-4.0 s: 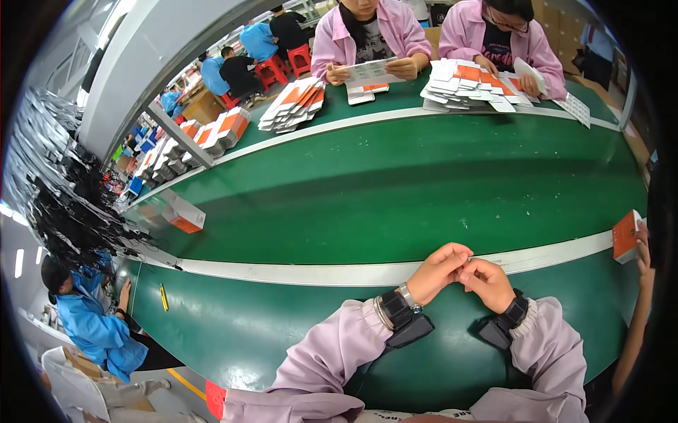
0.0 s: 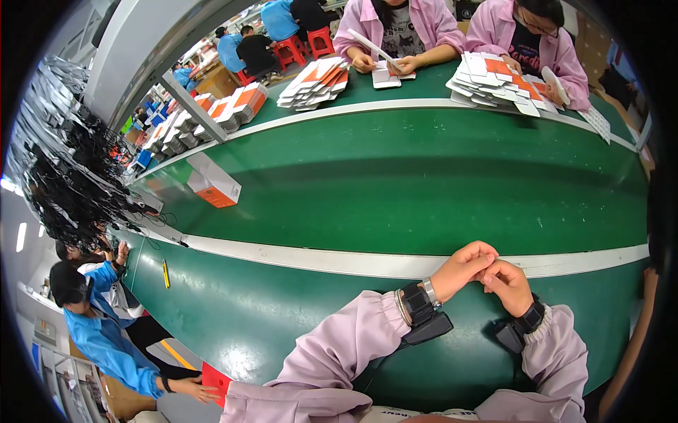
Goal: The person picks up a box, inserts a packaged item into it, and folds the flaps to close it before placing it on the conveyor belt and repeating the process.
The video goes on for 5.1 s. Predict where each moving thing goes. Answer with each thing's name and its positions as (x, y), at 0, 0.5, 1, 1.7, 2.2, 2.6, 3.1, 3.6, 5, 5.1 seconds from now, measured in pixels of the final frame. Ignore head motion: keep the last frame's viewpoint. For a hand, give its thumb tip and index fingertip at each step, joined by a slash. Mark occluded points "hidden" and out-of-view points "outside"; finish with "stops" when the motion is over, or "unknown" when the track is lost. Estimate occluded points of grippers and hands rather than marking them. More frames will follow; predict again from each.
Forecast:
orange and white product box: (215, 184) (215, 184) (215, 184) (215, 184) (224, 186) (231, 187) (240, 189) (456, 272) (465, 310) (463, 306)
left hand: (489, 255)/(496, 257) (490, 255)/(497, 256) (489, 255)/(496, 256) (485, 245)/(492, 245) (269, 180)/(248, 185) unknown
right hand: (486, 278)/(486, 280) (487, 277)/(486, 280) (487, 276)/(488, 281) (489, 256)/(481, 260) (491, 253)/(489, 258) (497, 252)/(495, 256) (494, 250)/(491, 255) (465, 270)/(471, 246) (469, 331)/(473, 315) (470, 333)/(469, 323)

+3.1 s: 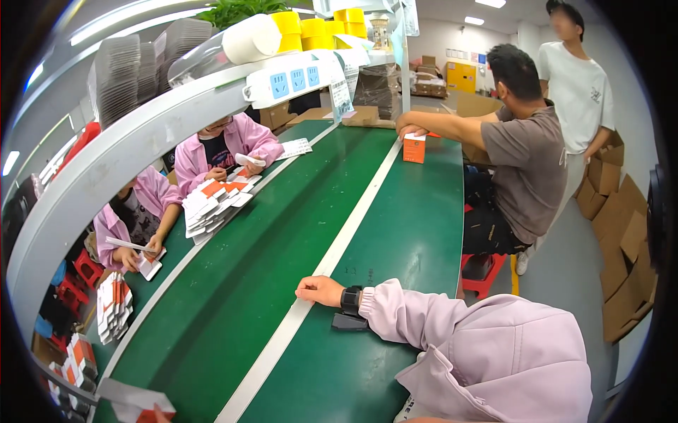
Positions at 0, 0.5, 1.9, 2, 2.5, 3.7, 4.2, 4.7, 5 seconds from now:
orange and white product box: (141, 406) (280, 326) (314, 333) (312, 333) (364, 205) (404, 156) stops
left hand: (155, 401)/(144, 406) (305, 346)/(264, 350) (301, 338)/(293, 325) (299, 335)/(292, 324) (227, 407)/(226, 400) (229, 397)/(230, 393) stops
right hand: (298, 292)/(301, 296) (293, 319)/(283, 307) (331, 332)/(316, 324) (334, 332)/(320, 330) (367, 203)/(368, 195) (307, 264)/(310, 266) stops

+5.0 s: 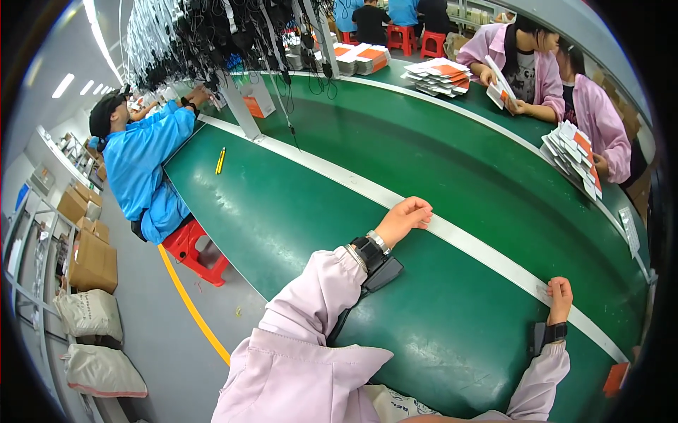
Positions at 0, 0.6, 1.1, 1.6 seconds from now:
right hand: (556, 279)/(553, 283) (545, 278)/(543, 277) (541, 275)/(539, 277) (540, 276)/(538, 277)

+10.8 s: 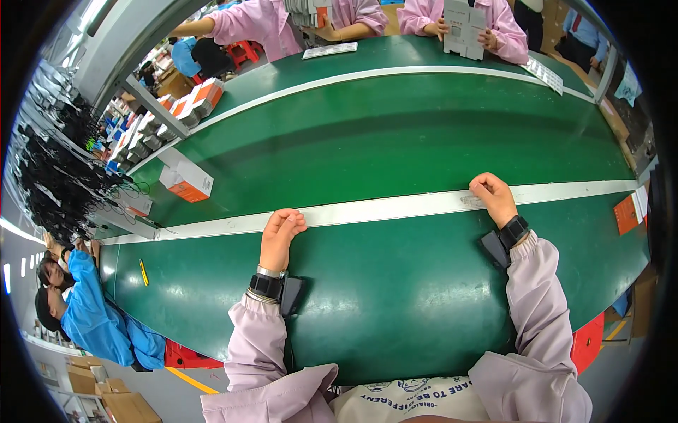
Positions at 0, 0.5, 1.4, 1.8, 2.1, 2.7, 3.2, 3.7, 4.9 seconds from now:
orange and white product box: (188, 179) (188, 179) (188, 179) (188, 179) (182, 177) (309, 190) (438, 231) (437, 241) (538, 175)

